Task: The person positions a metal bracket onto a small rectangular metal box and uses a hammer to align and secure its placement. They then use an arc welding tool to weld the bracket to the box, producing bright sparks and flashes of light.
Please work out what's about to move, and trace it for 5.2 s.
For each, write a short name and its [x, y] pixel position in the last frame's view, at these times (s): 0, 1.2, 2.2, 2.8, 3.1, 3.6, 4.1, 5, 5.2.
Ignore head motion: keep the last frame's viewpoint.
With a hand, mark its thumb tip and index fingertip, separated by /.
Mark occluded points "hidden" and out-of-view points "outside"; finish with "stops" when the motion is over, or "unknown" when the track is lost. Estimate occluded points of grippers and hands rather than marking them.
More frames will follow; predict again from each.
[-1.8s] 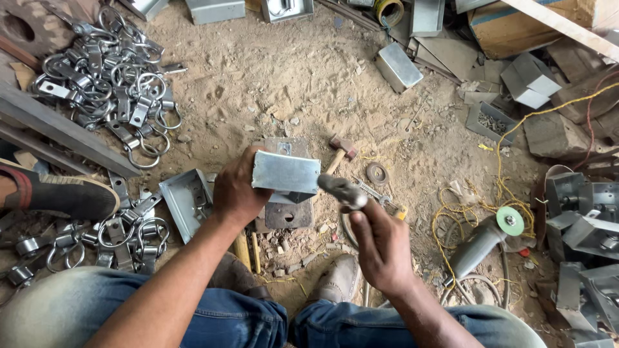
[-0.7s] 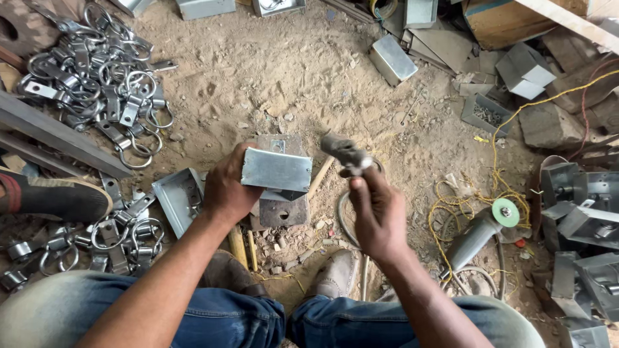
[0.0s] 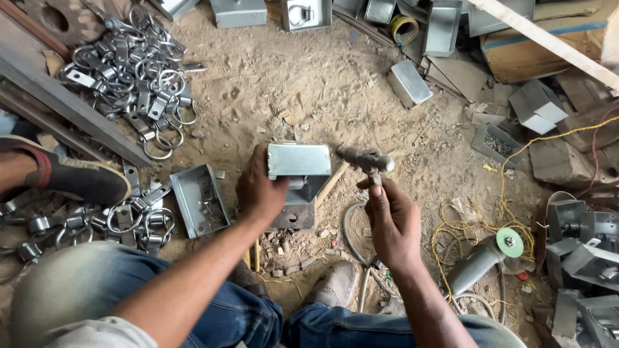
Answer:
rectangular galvanized metal box: [300, 164] [332, 170] [331, 178] [343, 173] [346, 174] [326, 176] [285, 153] [333, 196] [320, 203]
ball-peen hammer with metal handle: [370, 166] [333, 190] [336, 169] [320, 169] [315, 170] [344, 164] [398, 169] [361, 175] [331, 191]
left hand: [288, 173]/[273, 153] [315, 182]/[302, 158] [320, 184]/[306, 160] [322, 180]/[311, 161] [321, 178]/[311, 163] [318, 183]/[306, 161] [263, 138]/[258, 133] [304, 197]/[322, 166] [305, 191]/[315, 168]
right hand: [374, 189]/[360, 187] [341, 213]/[339, 230] [347, 191]/[347, 217] [333, 184]/[334, 209] [325, 185]/[327, 210] [352, 186]/[347, 211] [385, 181]/[373, 188] [335, 213]/[357, 195] [316, 224]/[338, 194]

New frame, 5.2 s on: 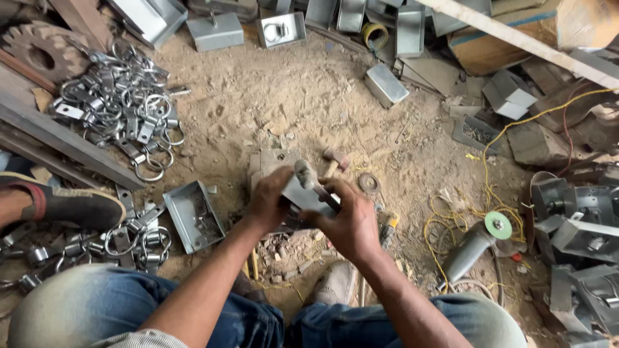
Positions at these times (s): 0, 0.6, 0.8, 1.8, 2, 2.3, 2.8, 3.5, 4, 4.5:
rectangular galvanized metal box: [308, 198] [276, 171] stops
ball-peen hammer with metal handle: [315, 186] [343, 170] [342, 176] [331, 181] [322, 182] [329, 180] [324, 181] [325, 177] [340, 165] [329, 157]
left hand: [294, 190]/[300, 167] [270, 188]/[263, 148] [276, 179]/[269, 138] [277, 168]/[269, 153] stops
right hand: [304, 217]/[322, 187] [350, 184]/[339, 198] [346, 189]/[335, 202] [341, 189]/[327, 184] [325, 191]/[330, 210] [335, 188]/[335, 215] [335, 192]/[334, 216] [333, 187]/[335, 215] [345, 175]/[338, 204] [338, 167]/[339, 197]

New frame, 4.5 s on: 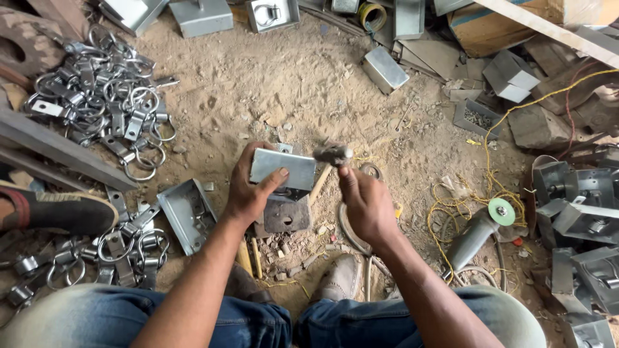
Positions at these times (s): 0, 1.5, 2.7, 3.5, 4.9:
rectangular galvanized metal box: [284, 171] [312, 174] [312, 176] [302, 181] [258, 179]
ball-peen hammer with metal handle: [338, 159] [295, 193] [285, 170] [369, 160] [329, 184]
left hand: [283, 174]/[274, 157] [283, 181]/[284, 159] [293, 181]/[285, 162] [282, 169]/[284, 158] [265, 177]/[290, 160]
right hand: [347, 169]/[348, 200] [307, 206]/[314, 225] [298, 180]/[314, 209] [377, 171]/[366, 205] [336, 193]/[338, 211]

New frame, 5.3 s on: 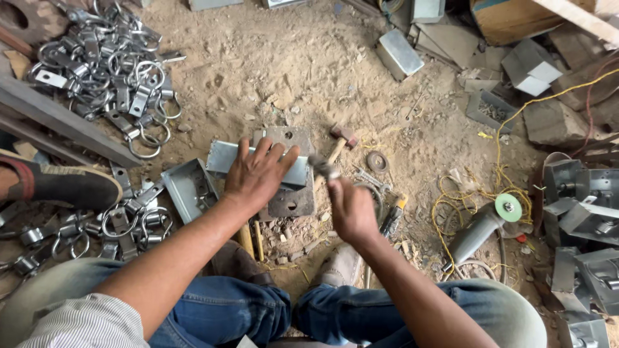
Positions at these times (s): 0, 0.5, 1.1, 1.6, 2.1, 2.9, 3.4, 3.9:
rectangular galvanized metal box: [258, 164] [258, 166] [257, 167] [258, 168] [258, 165] [321, 145] [319, 154] [327, 152]
ball-peen hammer with metal handle: [327, 171] [324, 159] [321, 164] [320, 167] [326, 179] [381, 154] [340, 161] [308, 163]
left hand: [268, 163]/[293, 147] [269, 165]/[292, 150] [271, 164]/[291, 150] [273, 166]/[292, 150] [270, 162]/[289, 150] [295, 153]/[295, 121] [293, 159]/[293, 139] [295, 158]/[291, 140]
right hand: [334, 178]/[334, 201] [333, 170]/[333, 198] [329, 174]/[331, 200] [325, 175]/[328, 199] [336, 189]/[336, 216] [390, 169]/[371, 196] [349, 182]/[343, 209] [321, 172]/[325, 203]

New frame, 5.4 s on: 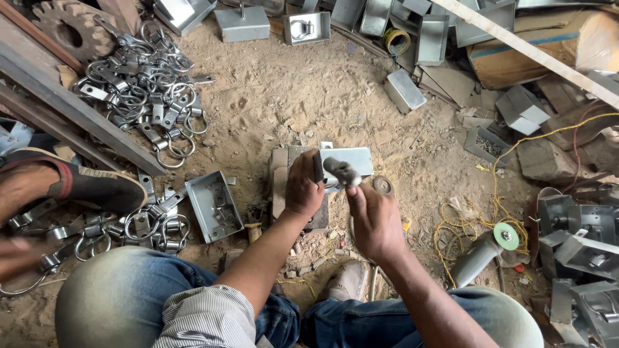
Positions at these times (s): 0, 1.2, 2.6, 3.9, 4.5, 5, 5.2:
rectangular galvanized metal box: [348, 163] [342, 164] [285, 178] [290, 195] [302, 175] [290, 171] [289, 171]
ball-peen hammer with metal handle: [344, 175] [338, 147] [345, 173] [366, 162] [367, 162] [369, 161] [359, 165]
left hand: [317, 167]/[316, 151] [316, 170]/[316, 152] [301, 173]/[307, 163] [314, 165]/[309, 152] [299, 147]/[286, 135] [323, 165]/[309, 174] [320, 157]/[309, 166]
right hand: [355, 188]/[353, 211] [348, 160]/[350, 186] [354, 179]/[354, 205] [373, 170]/[368, 198] [374, 170]/[369, 196] [377, 169]/[370, 195] [368, 174]/[363, 201]

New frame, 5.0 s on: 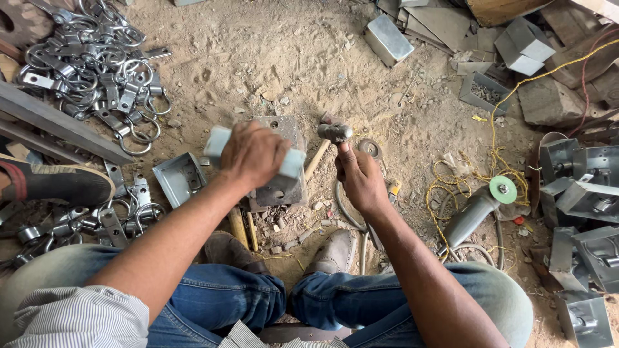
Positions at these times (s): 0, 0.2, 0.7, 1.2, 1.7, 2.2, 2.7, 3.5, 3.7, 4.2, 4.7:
rectangular galvanized metal box: [254, 155] [253, 155] [256, 154] [253, 155] [254, 158] [254, 161] [263, 159] [255, 148] [257, 155] [256, 151] [280, 152]
ball-peen hammer with metal handle: [338, 136] [328, 142] [319, 156] [319, 160] [331, 171] [318, 228] [335, 239] stops
left hand: [289, 146]/[277, 157] [285, 137]/[276, 147] [285, 136]/[276, 148] [281, 139]/[269, 153] [283, 139]/[275, 140] [285, 143]/[280, 142] [295, 140]/[287, 145] [291, 129]/[282, 137] [292, 139]/[282, 148] [295, 131]/[281, 141] [238, 96]/[263, 117]
right hand: [344, 145]/[341, 175] [336, 151]/[335, 181] [327, 162]/[326, 191] [329, 168]/[334, 196] [329, 183]/[336, 185] [329, 245]/[315, 229] [301, 327]/[268, 270] [387, 305]/[384, 268] [387, 291]/[388, 265] [369, 247]/[379, 245] [337, 172]/[328, 144]

